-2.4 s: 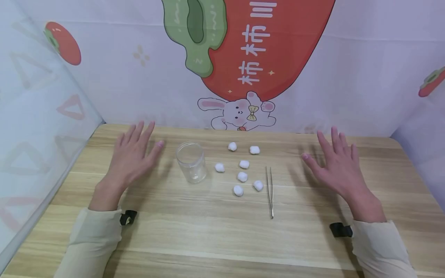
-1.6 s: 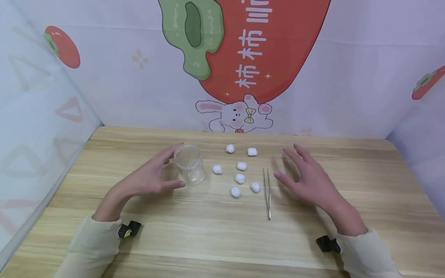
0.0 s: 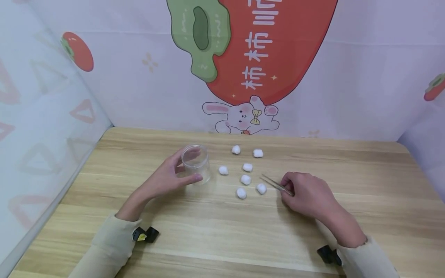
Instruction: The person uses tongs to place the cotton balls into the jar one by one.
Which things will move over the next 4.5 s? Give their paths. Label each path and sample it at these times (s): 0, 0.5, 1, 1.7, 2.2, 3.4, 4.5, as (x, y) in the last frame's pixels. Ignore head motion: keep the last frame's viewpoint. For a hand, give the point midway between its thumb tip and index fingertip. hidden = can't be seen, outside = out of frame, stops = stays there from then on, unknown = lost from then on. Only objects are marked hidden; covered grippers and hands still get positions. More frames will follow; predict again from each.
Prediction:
metal tweezers: (280, 187) (281, 179) (284, 175) (285, 186) (284, 189) (283, 193) (287, 190)
right hand: (285, 191) (287, 185) (284, 178) (282, 191) (282, 193) (281, 197) (283, 193)

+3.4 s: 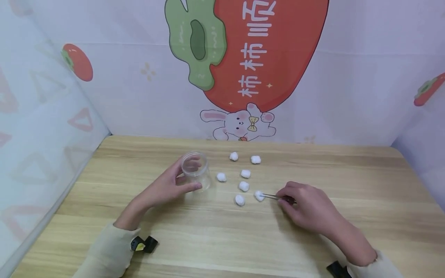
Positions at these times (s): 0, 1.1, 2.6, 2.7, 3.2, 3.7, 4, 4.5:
metal tweezers: (281, 198) (285, 195) (256, 175) (253, 174) (241, 166) (233, 160) (229, 161) (226, 162)
white cotton ball: (259, 195) (261, 191) (233, 170) (230, 168) (218, 161) (209, 157) (205, 158) (203, 160)
right hand: (279, 202) (280, 198) (254, 177) (251, 177) (238, 169) (229, 163) (226, 163) (223, 165)

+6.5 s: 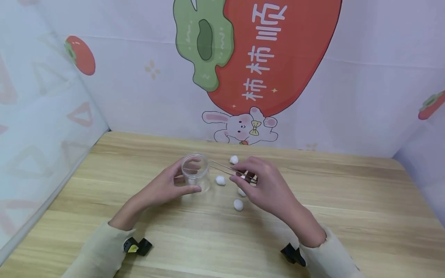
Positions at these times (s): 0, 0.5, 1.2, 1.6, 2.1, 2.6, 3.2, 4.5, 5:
metal tweezers: (232, 171) (242, 186) (259, 204) (258, 206) (261, 210) (260, 210) (258, 210) (257, 210) (259, 206)
right hand: (230, 177) (239, 189) (252, 205) (255, 210) (257, 214) (256, 214) stops

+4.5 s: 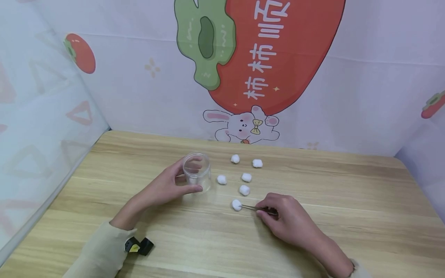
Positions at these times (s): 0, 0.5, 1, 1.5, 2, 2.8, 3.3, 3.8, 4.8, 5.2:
metal tweezers: (259, 209) (260, 206) (261, 202) (257, 196) (256, 191) (249, 175) (238, 168) (235, 164) (230, 166) (229, 166)
white cotton ball: (236, 205) (238, 201) (238, 196) (234, 190) (232, 184) (225, 167) (213, 160) (211, 156) (205, 160) (205, 159)
right hand: (255, 214) (256, 211) (257, 207) (254, 200) (253, 195) (247, 180) (235, 173) (231, 168) (226, 171) (226, 171)

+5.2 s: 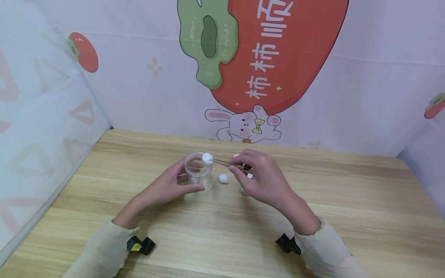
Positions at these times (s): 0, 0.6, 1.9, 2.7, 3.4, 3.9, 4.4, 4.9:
metal tweezers: (232, 165) (231, 165) (243, 173) (262, 189) (267, 195) stops
white cotton ball: (207, 158) (206, 159) (208, 181) stops
right hand: (229, 170) (229, 169) (241, 177) (260, 192) (265, 198) (262, 198) stops

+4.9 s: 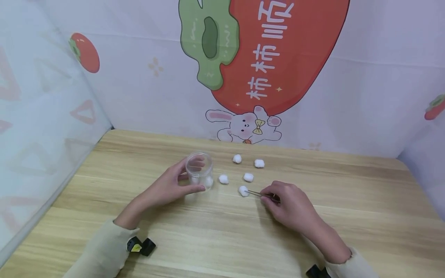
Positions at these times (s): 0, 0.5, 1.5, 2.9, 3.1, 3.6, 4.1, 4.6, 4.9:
metal tweezers: (264, 196) (264, 193) (257, 186) (237, 167) (234, 166) (232, 166) stops
white cotton ball: (243, 191) (243, 188) (235, 179) (213, 161) (210, 160) (208, 160) (205, 161) (207, 167) (207, 167)
right hand: (261, 200) (261, 197) (254, 189) (233, 171) (230, 170) stops

